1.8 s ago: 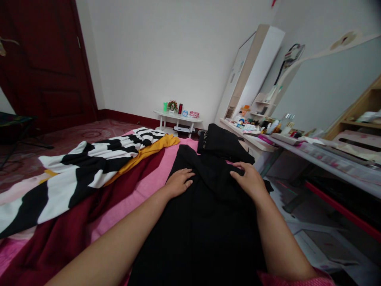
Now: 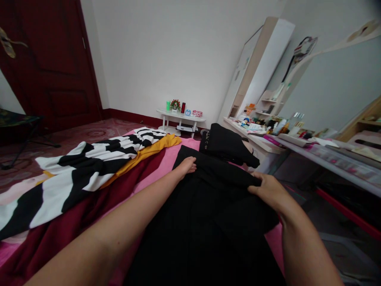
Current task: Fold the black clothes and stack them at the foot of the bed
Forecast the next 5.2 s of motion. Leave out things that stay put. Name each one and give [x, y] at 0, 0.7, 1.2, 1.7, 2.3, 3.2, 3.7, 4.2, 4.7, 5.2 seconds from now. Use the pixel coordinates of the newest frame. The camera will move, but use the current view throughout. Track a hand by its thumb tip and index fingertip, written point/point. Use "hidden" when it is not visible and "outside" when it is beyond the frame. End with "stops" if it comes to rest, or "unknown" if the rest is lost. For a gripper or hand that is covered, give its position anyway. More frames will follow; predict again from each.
black top with orange lining and gold-patterned collar: [207, 213] [207, 224] [204, 254] [204, 251] [199, 222] [202, 209] [197, 214] [211, 206] stops
left hand: [196, 159]/[196, 158] [192, 175]/[191, 174] [168, 231]/[171, 226] [180, 276]/[183, 223] [169, 197]/[165, 197] [191, 154]/[192, 149] [195, 163]/[197, 158] [185, 162]/[186, 159] [180, 162]/[183, 158] [197, 165]/[192, 156]
right hand: [249, 188]/[246, 181] [218, 208]/[207, 196] [207, 242]/[180, 220] [189, 236]/[178, 201] [206, 189]/[203, 185] [214, 191]/[206, 192] [199, 190]/[195, 186] [173, 226]/[161, 207] [168, 224]/[163, 220] [174, 207]/[168, 204]

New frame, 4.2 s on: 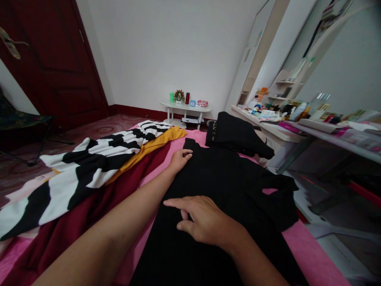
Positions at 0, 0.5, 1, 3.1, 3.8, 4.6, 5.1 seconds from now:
black top with orange lining and gold-patterned collar: [220, 200] [219, 203] [222, 203] [213, 221] [215, 273] [199, 231] [198, 209]
left hand: [192, 155]/[193, 152] [186, 155]/[189, 151] [204, 158]/[199, 148] [186, 179]/[185, 169] [188, 181]/[196, 174] [182, 136]/[189, 131] [163, 140]/[168, 137]
right hand: [180, 224]/[167, 204] [175, 221]/[169, 218] [180, 203]/[174, 200] [270, 151]/[273, 157] outside outside/[238, 282] unknown

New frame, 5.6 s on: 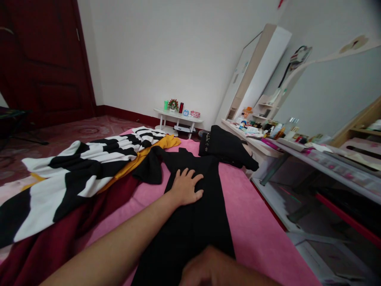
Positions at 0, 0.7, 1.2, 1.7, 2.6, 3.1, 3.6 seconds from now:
black top with orange lining and gold-patterned collar: [196, 214] [193, 212] [186, 219] [187, 223] [200, 223] [195, 227] [200, 203]
left hand: [204, 191]/[205, 175] [201, 189]/[200, 174] [175, 159]/[178, 156] [150, 167]/[148, 162] outside [212, 205]/[214, 187] [213, 207]/[207, 181]
right hand: [185, 266]/[181, 270] [198, 164]/[203, 160] [201, 179]/[202, 173] [203, 180]/[203, 173] [220, 177]/[215, 173] [214, 184]/[211, 178] [210, 165]/[208, 161]

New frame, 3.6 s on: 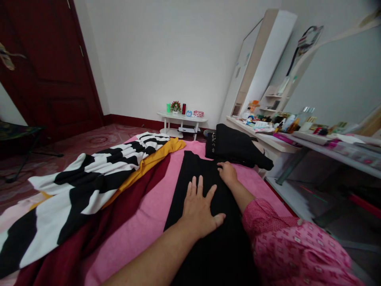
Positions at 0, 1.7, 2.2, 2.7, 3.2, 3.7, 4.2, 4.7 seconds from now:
black top with orange lining and gold-patterned collar: [211, 211] [229, 179] [208, 181] [213, 167] [210, 201] [207, 193] stops
right hand: [219, 168]/[216, 163] [252, 189]/[239, 179] [221, 167]/[229, 166] [230, 155]/[234, 146] [248, 220]/[235, 210] [209, 195]/[210, 179] [219, 189]/[214, 187] [210, 212]/[208, 202]

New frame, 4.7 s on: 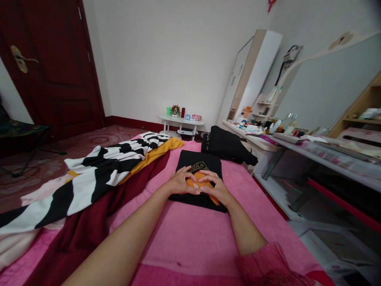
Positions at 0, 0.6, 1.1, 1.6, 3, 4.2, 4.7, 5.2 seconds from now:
black top with orange lining and gold-patterned collar: [199, 178] [199, 178] [199, 178] [199, 179] [202, 169] [210, 173] [234, 120] [230, 135]
left hand: [198, 194]/[195, 182] [198, 189]/[197, 182] [197, 185]/[198, 182] [196, 183]/[197, 183] [211, 193]/[211, 183] [182, 168]/[180, 164] stops

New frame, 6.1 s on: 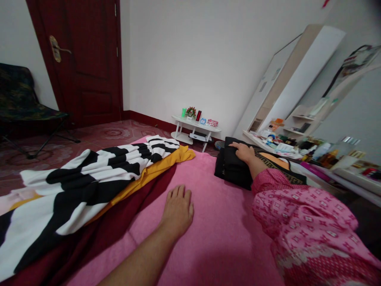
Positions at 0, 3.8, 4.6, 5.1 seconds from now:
black top with orange lining and gold-patterned collar: [259, 159] [283, 173] stops
right hand: [239, 152]/[229, 145] [191, 259]/[187, 239] [192, 255]/[186, 242] [193, 252]/[186, 242]

